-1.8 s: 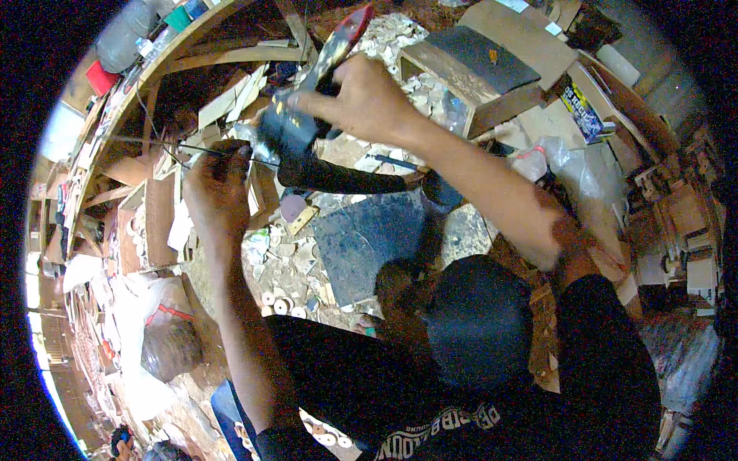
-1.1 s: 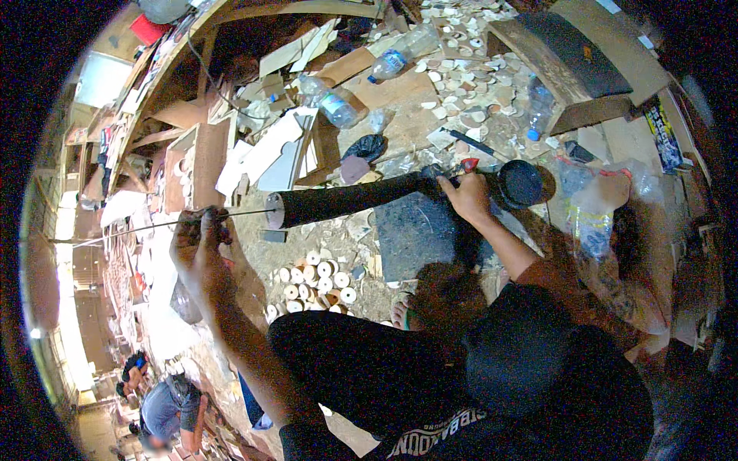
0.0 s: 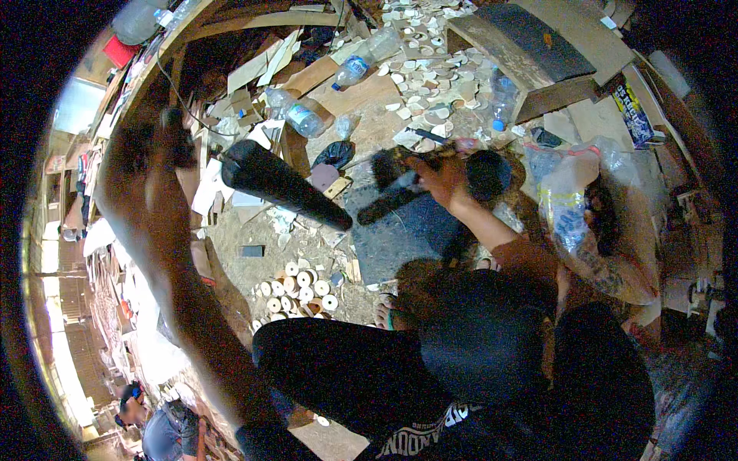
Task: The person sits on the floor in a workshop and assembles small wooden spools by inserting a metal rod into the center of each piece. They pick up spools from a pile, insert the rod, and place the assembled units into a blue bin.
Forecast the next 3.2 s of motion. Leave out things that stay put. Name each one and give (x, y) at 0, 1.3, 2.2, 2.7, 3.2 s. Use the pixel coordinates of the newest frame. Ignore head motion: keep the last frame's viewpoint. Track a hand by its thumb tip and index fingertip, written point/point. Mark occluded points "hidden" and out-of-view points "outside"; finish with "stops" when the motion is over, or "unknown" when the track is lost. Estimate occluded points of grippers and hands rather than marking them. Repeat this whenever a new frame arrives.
red-handled paintbrush: (422, 156) (356, 169) (505, 181) (496, 188) (496, 188)
thin metal rod: (190, 144) (184, 230) (200, 184) outside hidden
black-painted stack of discs: (283, 184) (321, 223) (349, 206) (388, 105) hidden
left hand: (166, 121)/(167, 121) (199, 218)/(197, 220) (212, 188)/(208, 178) unknown
right hand: (404, 164)/(414, 155) (346, 185)/(346, 176) (506, 170)/(497, 170) (524, 233)/(517, 228) (582, 237)/(578, 218)

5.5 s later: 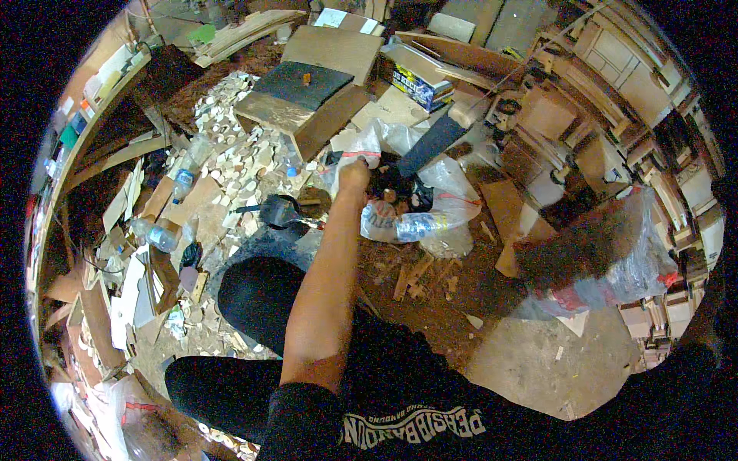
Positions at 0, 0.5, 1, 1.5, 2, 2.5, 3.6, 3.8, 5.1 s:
thin metal rod: hidden hidden (445, 39) (441, 57) (454, 52) (401, 100) outside hidden hidden
black-painted stack of discs: hidden hidden (414, 148) (414, 154) (409, 155) (383, 187) hidden hidden hidden
clear plastic bag of black discs: (406, 194) (404, 187) (404, 187) (405, 189) (401, 187) (397, 190) (388, 189) (383, 196) (398, 173)
left hand: (365, 158)/(374, 163) (385, 65)/(381, 61) (460, 32)/(445, 28) (361, 171)/(334, 153) (340, 170)/(336, 173) (343, 173)/(335, 178) (338, 156)/(325, 160) (274, 124)/(272, 131) (320, 165)/(321, 171)

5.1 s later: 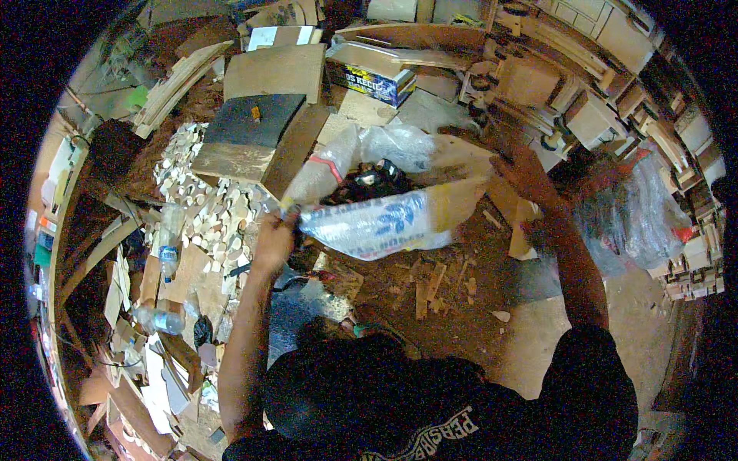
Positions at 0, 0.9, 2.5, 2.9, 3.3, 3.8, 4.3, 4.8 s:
thin metal rod: hidden (456, 99) (94, 207) (203, 401) outside (228, 441) (253, 440) (253, 438)
clear plastic bag of black discs: (386, 196) (383, 192) (260, 319) hidden hidden hidden hidden hidden
left hand: (299, 215)/(303, 219) (311, 155)/(310, 154) (106, 334)/(84, 311) (214, 419)/(209, 416) (252, 390)/(246, 387) outside (364, 460)/outside outside

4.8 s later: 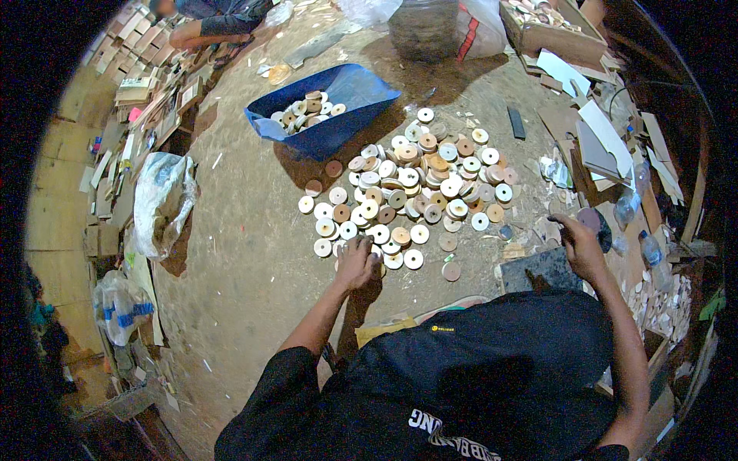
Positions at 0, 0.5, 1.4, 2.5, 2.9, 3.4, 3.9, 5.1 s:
thin metal rod: (528, 216) (533, 215) (540, 214) (542, 222) (545, 219) (564, 189) (574, 174) (542, 214)
stack of unpainted wooden discs: (371, 256) (374, 251) (375, 249) (351, 250) (347, 239) (353, 246) (355, 240) (473, 176)
left hand: (373, 256)/(366, 235) (379, 260)/(374, 237) (382, 256)/(376, 242) (363, 259)/(365, 247) (353, 256)/(356, 244) (353, 259)/(360, 246) (356, 255)/(358, 245) (478, 186)/(476, 157)
right hand: (568, 237)/(557, 217) (571, 236)/(561, 218) (570, 233)/(564, 216) (567, 236)/(564, 226) (571, 232)/(566, 223) (573, 227)/(575, 195) (585, 223)/(586, 190) (551, 232)/(534, 205)

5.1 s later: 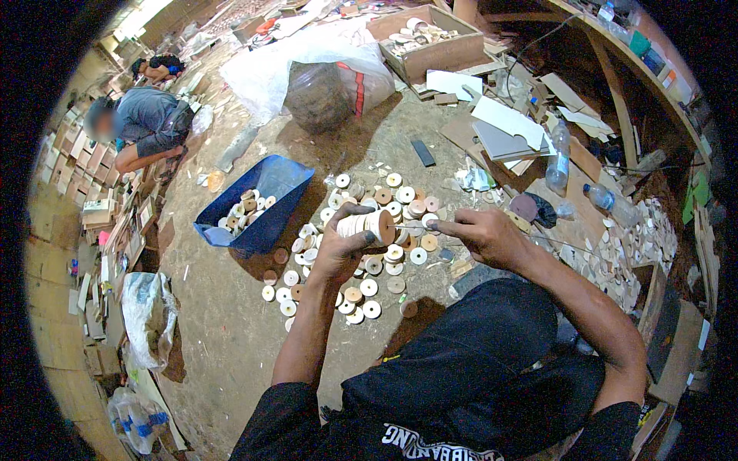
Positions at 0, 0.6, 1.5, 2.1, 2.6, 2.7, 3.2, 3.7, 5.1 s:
thin metal rod: (444, 229) (445, 225) (451, 226) (455, 220) (456, 223) (454, 229) (456, 223) (456, 222) (430, 186)
stack of unpainted wooden discs: (367, 227) (372, 222) (414, 223) (422, 217) (424, 219) (421, 225) (425, 219) (428, 219) (411, 252)
left hand: (370, 234)/(367, 209) (380, 227)/(378, 205) (388, 201)/(391, 196) (400, 199)/(394, 189) (382, 197)/(404, 194) (381, 195)/(404, 193) (385, 195)/(406, 192) (402, 197)/(405, 194) (402, 188)/(393, 188)
right hand: (462, 240)/(432, 225) (463, 237)/(434, 224) (459, 233)/(451, 224) (458, 229)/(455, 220) (460, 231)/(454, 222) (458, 233)/(451, 226) (459, 232)/(449, 220) (458, 230)/(450, 219) (473, 217)/(476, 196)

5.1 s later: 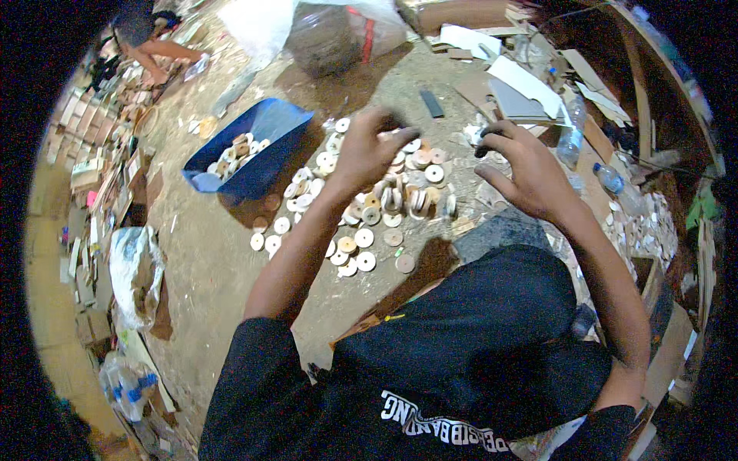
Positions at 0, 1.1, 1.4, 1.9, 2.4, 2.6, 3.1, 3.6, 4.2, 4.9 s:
thin metal rod: (444, 133) (489, 137) (516, 103) (529, 118) (536, 108) (539, 109) (530, 113) (526, 117) (523, 120) (517, 130)
stack of unpainted wooden discs: (417, 202) (484, 135) (528, 128) hidden hidden hidden hidden hidden hidden hidden
small handful of wooden discs: hidden hidden hidden hidden (393, 236) (391, 232) (358, 231) (365, 251) (345, 234) (330, 237)
left hand: (412, 132)/(402, 131) (432, 101)/(433, 98) (493, 92)/(495, 88) (408, 263)/(417, 252) (402, 243)/(406, 235) (399, 243)/(403, 236) (366, 239)/(368, 229) (367, 264)/(376, 251) (348, 244)/(352, 237) (342, 257)/(345, 245)
right hand: (490, 171)/(494, 150) (535, 144)/(542, 125) (523, 132)/(526, 96) (541, 133)/(543, 127) (542, 135)/(545, 132) (543, 137)/(545, 134) (536, 142)/(537, 133) (536, 144)/(537, 134) (536, 150)/(536, 138) (528, 151)/(528, 142)

